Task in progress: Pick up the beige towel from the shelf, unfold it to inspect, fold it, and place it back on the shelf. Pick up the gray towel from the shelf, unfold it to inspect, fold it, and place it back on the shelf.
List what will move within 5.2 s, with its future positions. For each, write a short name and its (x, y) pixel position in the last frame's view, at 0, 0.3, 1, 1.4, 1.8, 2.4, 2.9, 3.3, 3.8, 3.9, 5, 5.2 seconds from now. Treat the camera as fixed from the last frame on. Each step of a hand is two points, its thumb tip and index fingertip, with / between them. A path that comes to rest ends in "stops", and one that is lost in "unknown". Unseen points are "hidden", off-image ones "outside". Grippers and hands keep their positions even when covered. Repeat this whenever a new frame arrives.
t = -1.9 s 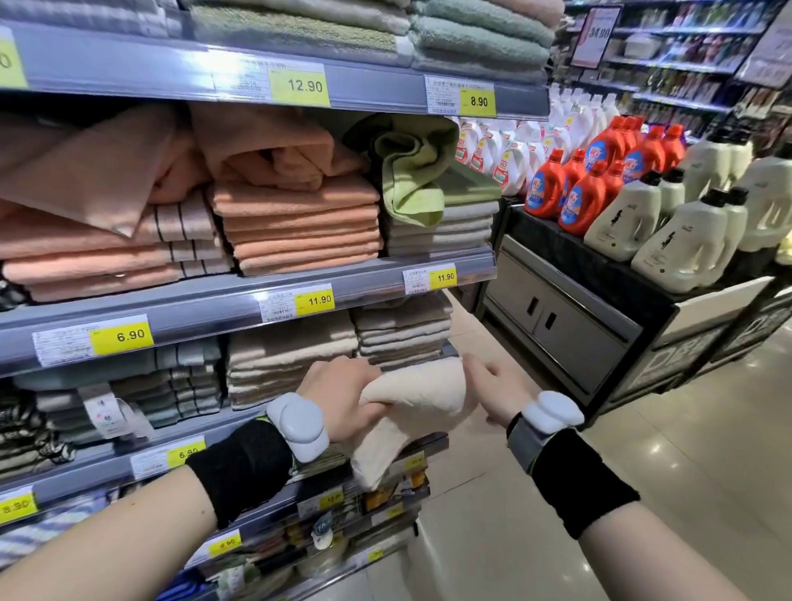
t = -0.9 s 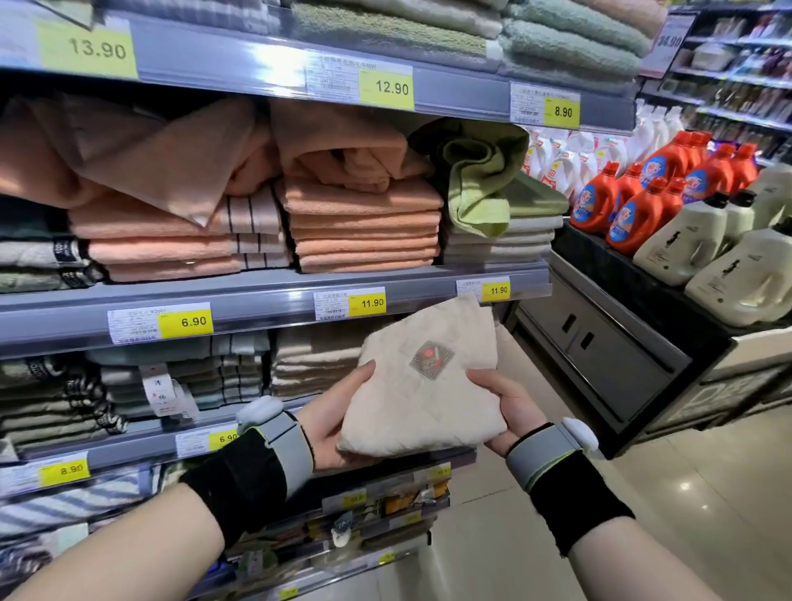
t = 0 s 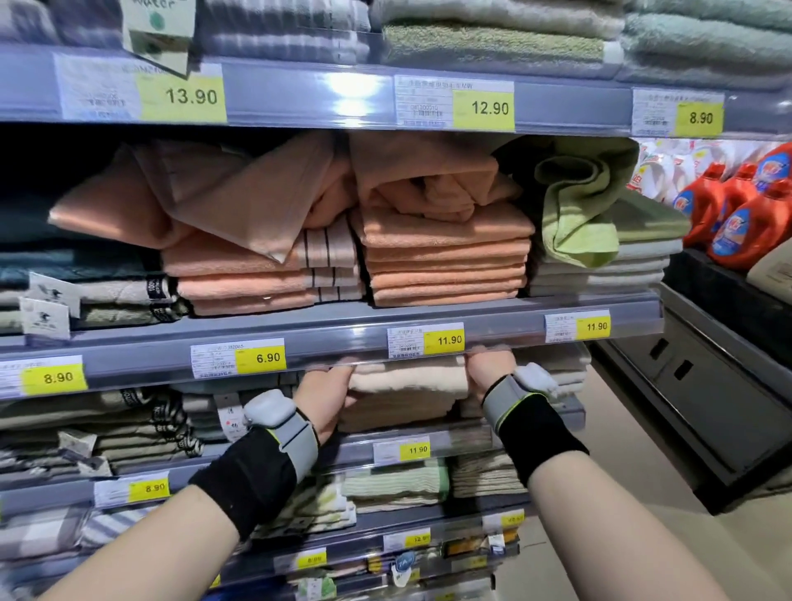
beige towel: (408, 375) (413, 362) (470, 363) (428, 382) stops
gray diamond-pattern towel: (554, 358) (554, 358) (554, 358) (552, 360) (634, 392) (646, 462) (771, 591) (726, 543) (728, 489) (749, 500) (587, 554) (517, 537)
left hand: (362, 358)/(369, 374) (380, 363)/(357, 408) (425, 392)/(448, 360) (455, 406)/(454, 383) (544, 383)/(550, 395) (573, 474)/(567, 445) (530, 432)/(542, 488) (529, 444)/(523, 430) (506, 438)/(490, 411) (530, 457)/(498, 386) (520, 396)/(521, 401) (462, 389)/(457, 398)

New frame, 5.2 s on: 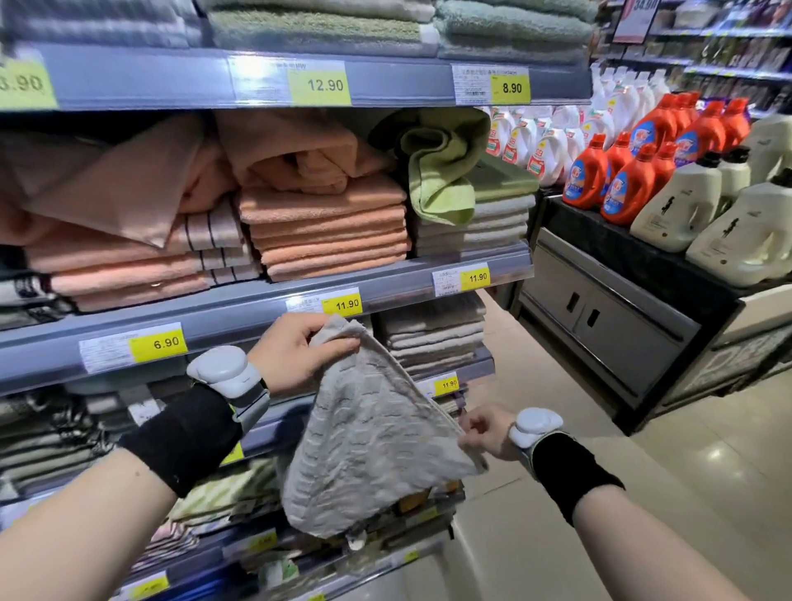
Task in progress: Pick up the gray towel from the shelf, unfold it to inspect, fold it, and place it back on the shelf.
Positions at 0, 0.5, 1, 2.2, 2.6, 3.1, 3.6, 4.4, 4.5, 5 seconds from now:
gray diamond-pattern towel: (369, 434) (396, 439) (434, 430) (476, 406) (462, 395) (435, 383) (384, 404) (471, 433) (472, 432) (438, 415)
left hand: (356, 343)/(351, 352) (297, 370)/(298, 376) (324, 383)/(342, 389) (454, 329)/(478, 312) (439, 331)/(439, 314) (405, 316)/(404, 293) (368, 334)/(382, 327) (428, 397)/(422, 380) (427, 407)/(421, 382) (416, 392)/(393, 357)
right hand: (464, 442)/(474, 446) (479, 398)/(504, 395) (535, 373)/(529, 386) (481, 324)/(467, 326) (468, 310)/(461, 298) (465, 326)/(468, 307) (420, 391)/(414, 380) (502, 396)/(493, 373) (504, 402)/(492, 387) (511, 386)/(517, 388)

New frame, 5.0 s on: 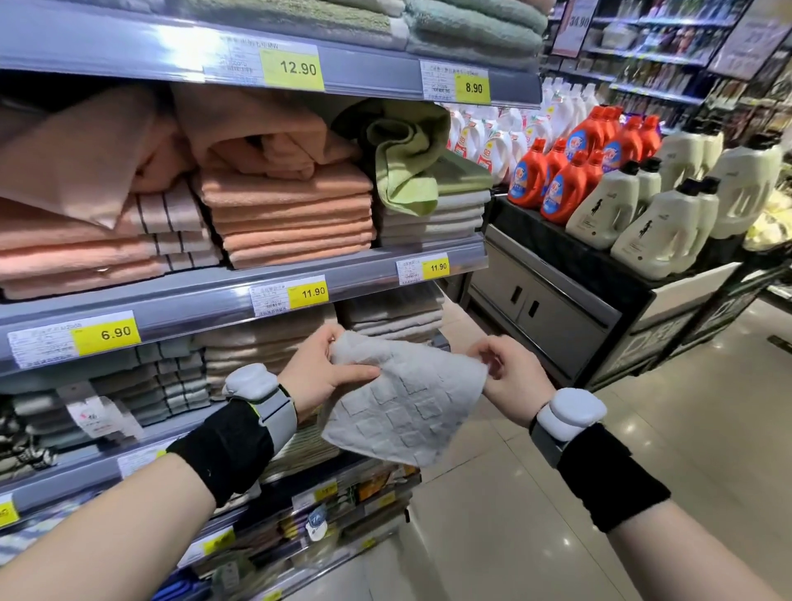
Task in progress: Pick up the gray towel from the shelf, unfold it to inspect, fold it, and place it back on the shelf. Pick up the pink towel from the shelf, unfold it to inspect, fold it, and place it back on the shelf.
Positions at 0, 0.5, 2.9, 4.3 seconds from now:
gray diamond-pattern towel: (406, 397) (410, 401) (399, 305) hidden
pink towel with striped border: (80, 155) (80, 155) (80, 155) (43, 204)
left hand: (386, 375)/(362, 343) (384, 415)/(374, 398) (373, 305)/(370, 319) (104, 289)/(99, 245)
right hand: (472, 367)/(477, 369) (430, 380)/(415, 399) (431, 292)/(435, 295) (78, 171)/(163, 190)

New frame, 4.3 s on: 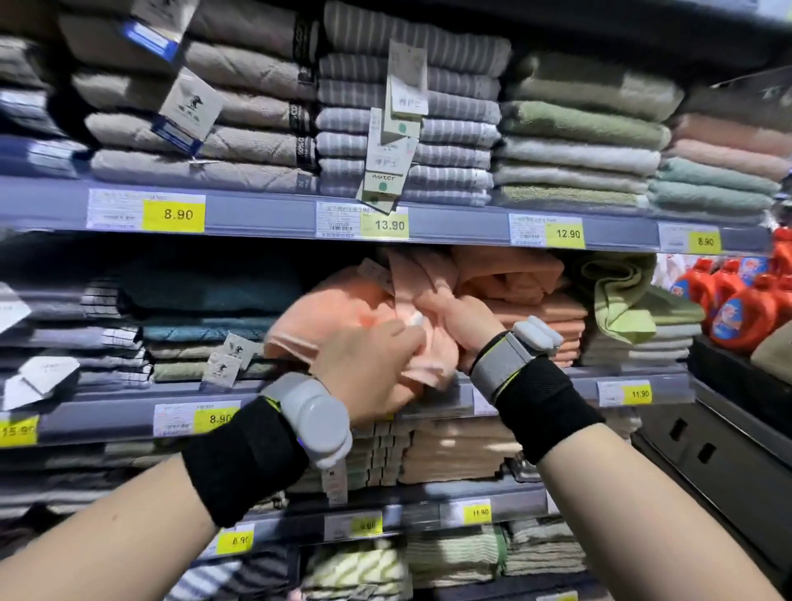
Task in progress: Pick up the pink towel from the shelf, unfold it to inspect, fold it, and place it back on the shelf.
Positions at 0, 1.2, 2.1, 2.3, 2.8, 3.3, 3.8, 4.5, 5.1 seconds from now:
pink towel with striped border: (371, 312) (409, 428) (462, 458) (481, 462) (524, 484) (540, 475) (568, 485) (592, 438) (526, 413)
left hand: (422, 380)/(421, 348) (430, 321)/(424, 304) (488, 355)/(473, 351) (475, 405)/(458, 412) (422, 466)/(412, 462) (470, 411)/(480, 413) (594, 393)/(586, 389) (578, 405)/(535, 409) (534, 305)/(519, 269)
right hand: (410, 296)/(425, 304) (421, 341)/(422, 300) (494, 332)/(495, 340) (513, 324)/(517, 341) (575, 356)/(558, 363) (666, 384)/(628, 374) (641, 380)/(608, 376) (635, 344)/(624, 350) (578, 439)/(548, 422)

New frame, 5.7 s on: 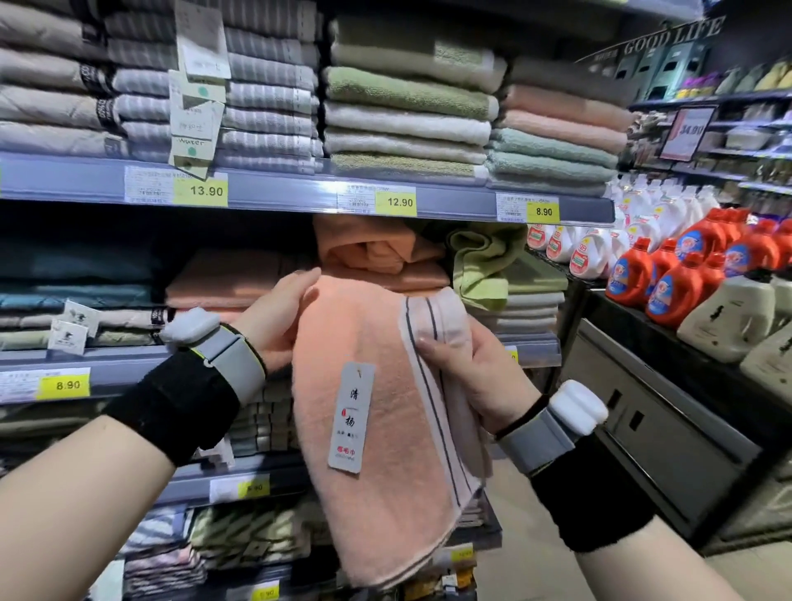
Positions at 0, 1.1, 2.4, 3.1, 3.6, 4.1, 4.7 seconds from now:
pink towel with striped border: (384, 421) (443, 359) (280, 282) (241, 260) (248, 251) (243, 252) (240, 261)
plain peach-pink towel: (375, 245) (375, 245) (375, 245) (375, 245) (375, 245) (366, 249) (372, 261)
left hand: (325, 275)/(338, 287) (412, 338)/(396, 318) (215, 259)/(233, 272) unknown
right hand: (423, 342)/(418, 323) (482, 284)/(515, 295) (330, 246)/(305, 256) (298, 263)/(297, 261) (334, 252)/(357, 263) (384, 259)/(399, 246) (382, 290)/(377, 266)

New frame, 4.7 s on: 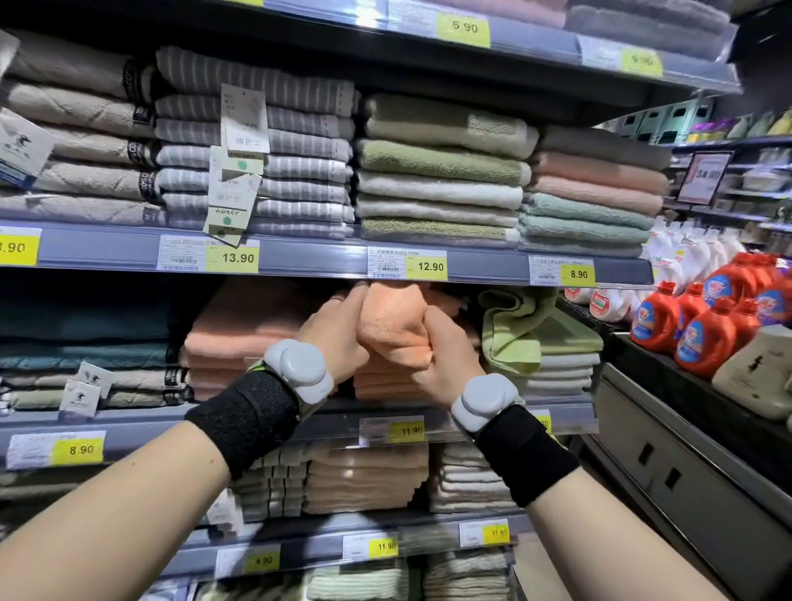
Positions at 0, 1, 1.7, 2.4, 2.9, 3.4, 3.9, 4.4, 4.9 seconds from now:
plain peach-pink towel: (398, 322) (362, 492) (445, 489) (453, 475) (413, 460) (441, 437) (466, 457) (451, 479) (407, 478)
left hand: (364, 342)/(373, 295) (377, 395)/(398, 390) (429, 415)/(433, 394) (379, 357)/(391, 367) (389, 419)/(366, 422) (355, 393)/(338, 408) (347, 431)/(350, 435) (406, 380)/(399, 396) (399, 371)/(389, 381)
right hand: (409, 355)/(404, 328) (465, 357)/(456, 337) (429, 336)/(434, 371) (436, 360)/(462, 363) (455, 325)/(463, 351) (510, 311)/(508, 337) (537, 326)/(526, 343) (523, 354)/(484, 344) (433, 344)/(417, 352)

